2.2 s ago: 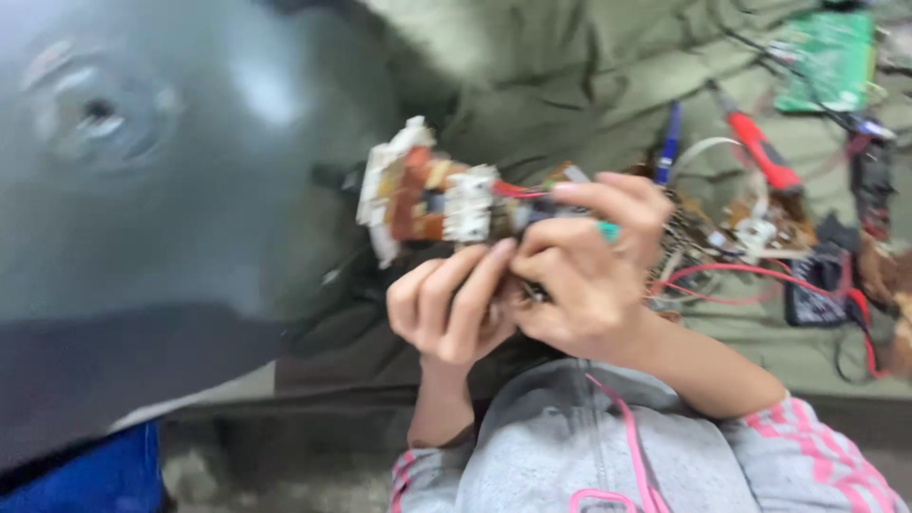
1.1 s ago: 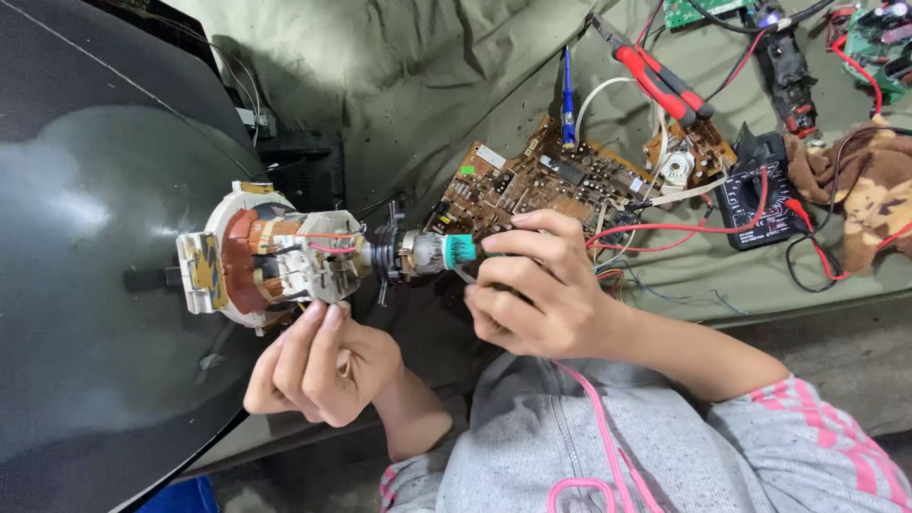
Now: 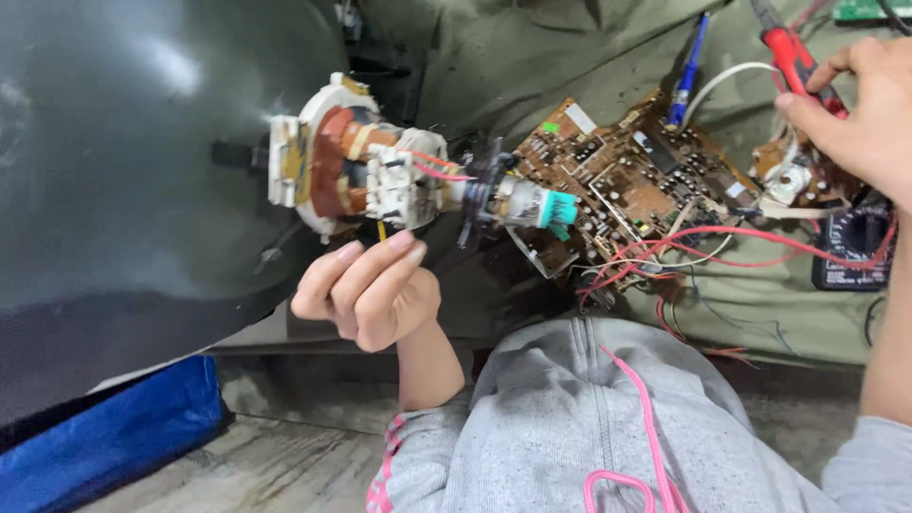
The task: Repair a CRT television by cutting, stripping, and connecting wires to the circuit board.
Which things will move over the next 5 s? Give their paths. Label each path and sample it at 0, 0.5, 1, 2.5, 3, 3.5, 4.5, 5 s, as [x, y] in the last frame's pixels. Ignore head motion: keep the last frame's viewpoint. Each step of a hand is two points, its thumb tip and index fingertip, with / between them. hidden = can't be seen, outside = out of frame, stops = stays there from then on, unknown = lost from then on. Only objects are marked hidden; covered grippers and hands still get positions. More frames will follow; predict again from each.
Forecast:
red and black long-nose pliers: [795, 64] [818, 24] [832, 168] [460, 344] [441, 356] [447, 364] [517, 323] [489, 353]
left hand: [404, 251]/[418, 252] [342, 306]/[327, 294] [307, 286]/[290, 286] [280, 295]/[283, 282] [274, 288]/[294, 279] [301, 285]/[320, 282] [321, 275]/[337, 278] [328, 278]/[341, 289]
right hand: [783, 99]/[821, 83] [815, 57]/[819, 66] [850, 117]/[828, 118] [513, 430]/[569, 415] [512, 429]/[527, 381] [518, 442]/[538, 411] [553, 399]/[562, 372] [552, 443]/[585, 416]

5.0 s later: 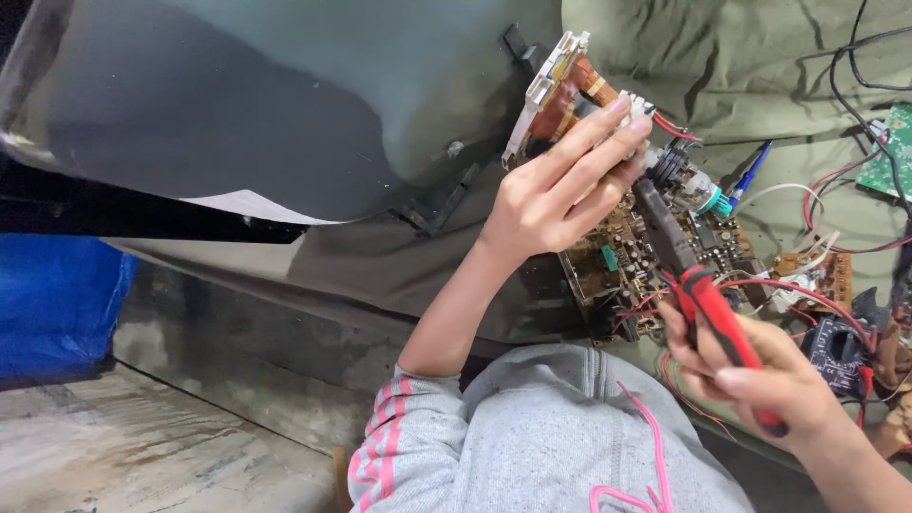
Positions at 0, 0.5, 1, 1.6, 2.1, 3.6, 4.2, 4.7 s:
red and black long-nose pliers: [695, 288] [693, 277] [761, 277] [707, 243] [687, 225] [704, 300] [679, 242] [685, 245]
left hand: [647, 155]/[616, 179] [619, 161]/[634, 152] [619, 152]/[629, 132] [598, 146]/[596, 135] [586, 147]/[585, 133] [646, 150]/[674, 143] [638, 150]/[661, 134] [647, 146]/[669, 131]
right hand: [722, 385]/[737, 378] [690, 361]/[701, 355] [794, 386]/[792, 381] [713, 269]/[668, 279] [771, 294]/[667, 258] [715, 378]/[696, 375] [647, 286]/[675, 276] [659, 284]/[690, 273]

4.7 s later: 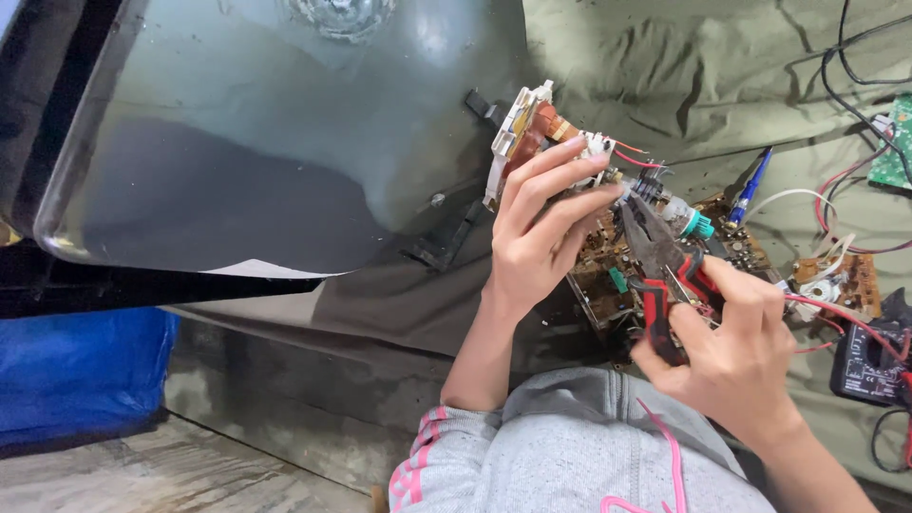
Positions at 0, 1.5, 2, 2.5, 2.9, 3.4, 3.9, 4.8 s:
red and black long-nose pliers: [670, 279] [695, 273] [695, 275] [691, 283] [684, 312] [683, 306] [687, 302] [655, 302]
left hand: [601, 202]/[619, 187] [593, 195]/[619, 197] [596, 197]/[622, 197] [597, 199]/[618, 205] [601, 198]/[623, 206] [593, 198]/[625, 204] [600, 214]/[627, 198] [588, 224]/[612, 193]
right hand: [650, 320]/[678, 307] [684, 310]/[727, 312] [695, 307]/[725, 309] [696, 318]/[726, 325] [702, 375]/[695, 380] [744, 329]/[752, 369] [748, 341]/[751, 374] [694, 358]/[688, 379]

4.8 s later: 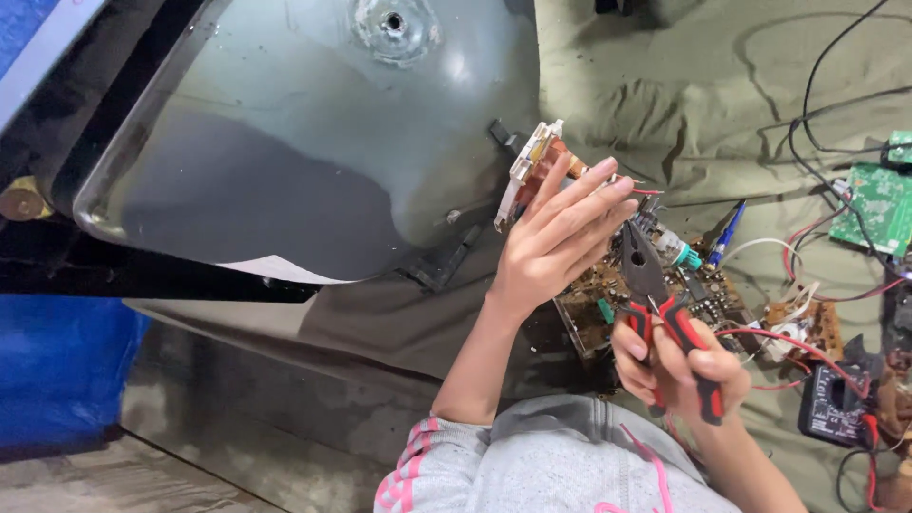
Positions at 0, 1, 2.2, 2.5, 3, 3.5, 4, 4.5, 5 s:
red and black long-nose pliers: [658, 309] [607, 299] [654, 340] [661, 325] [687, 318] [676, 310] [667, 324] [692, 310] [695, 301]
left hand: [608, 230]/[631, 203] [593, 228]/[613, 219] [637, 217]/[631, 232] [627, 224]/[627, 217] [611, 207]/[616, 195] [606, 199]/[610, 198] [608, 199]/[616, 194] [603, 202]/[616, 189] [601, 198]/[610, 198]
right hand: [694, 359]/[686, 382] [578, 338]/[584, 333] [653, 384]/[665, 398] [650, 370]/[653, 362] [730, 354]/[707, 368] [726, 344]/[686, 362] [658, 371]/[677, 385] [670, 328]/[707, 329] [675, 318]/[706, 320]

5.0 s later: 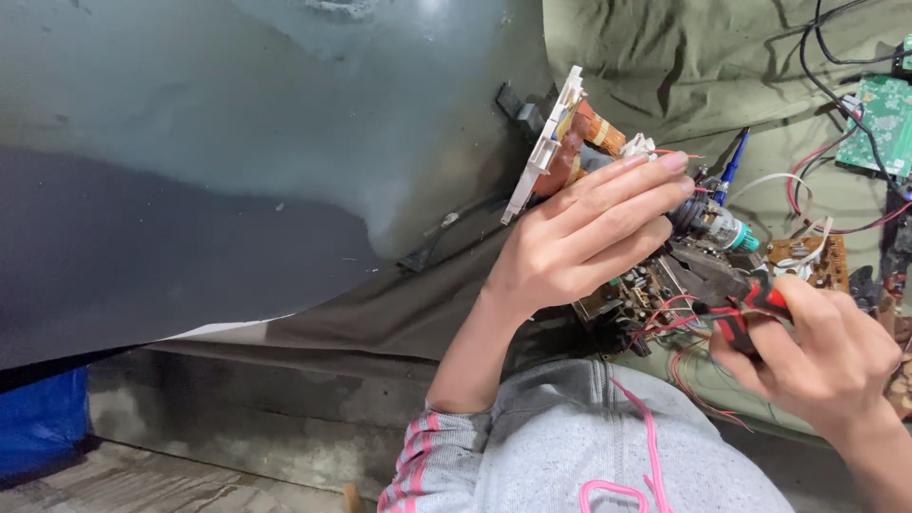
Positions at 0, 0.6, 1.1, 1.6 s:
red and black long-nose pliers: [741, 299] [741, 331] [727, 333] [814, 379]
left hand: [666, 221]/[675, 217] [668, 219]/[680, 209] [664, 227]/[683, 207] [651, 238]/[661, 239]
right hand: [717, 321]/[756, 321] [806, 379]/[739, 397] [727, 396]/[729, 406] [789, 394]/[817, 409]

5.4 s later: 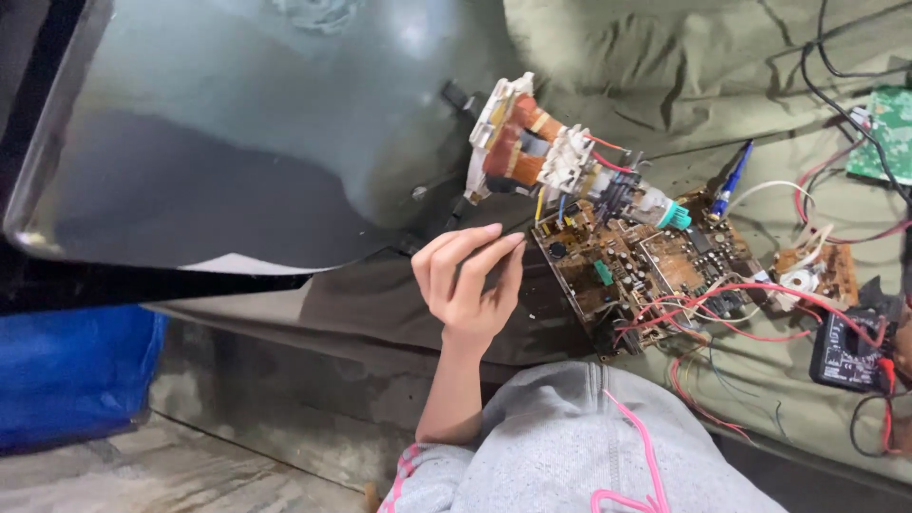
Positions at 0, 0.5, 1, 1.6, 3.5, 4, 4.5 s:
left hand: [526, 235]/[518, 237] [589, 206]/[589, 210] [628, 185]/[633, 180] [620, 181]/[641, 173] [665, 203]/[649, 190] [660, 203]/[643, 189] [648, 200]/[638, 187]

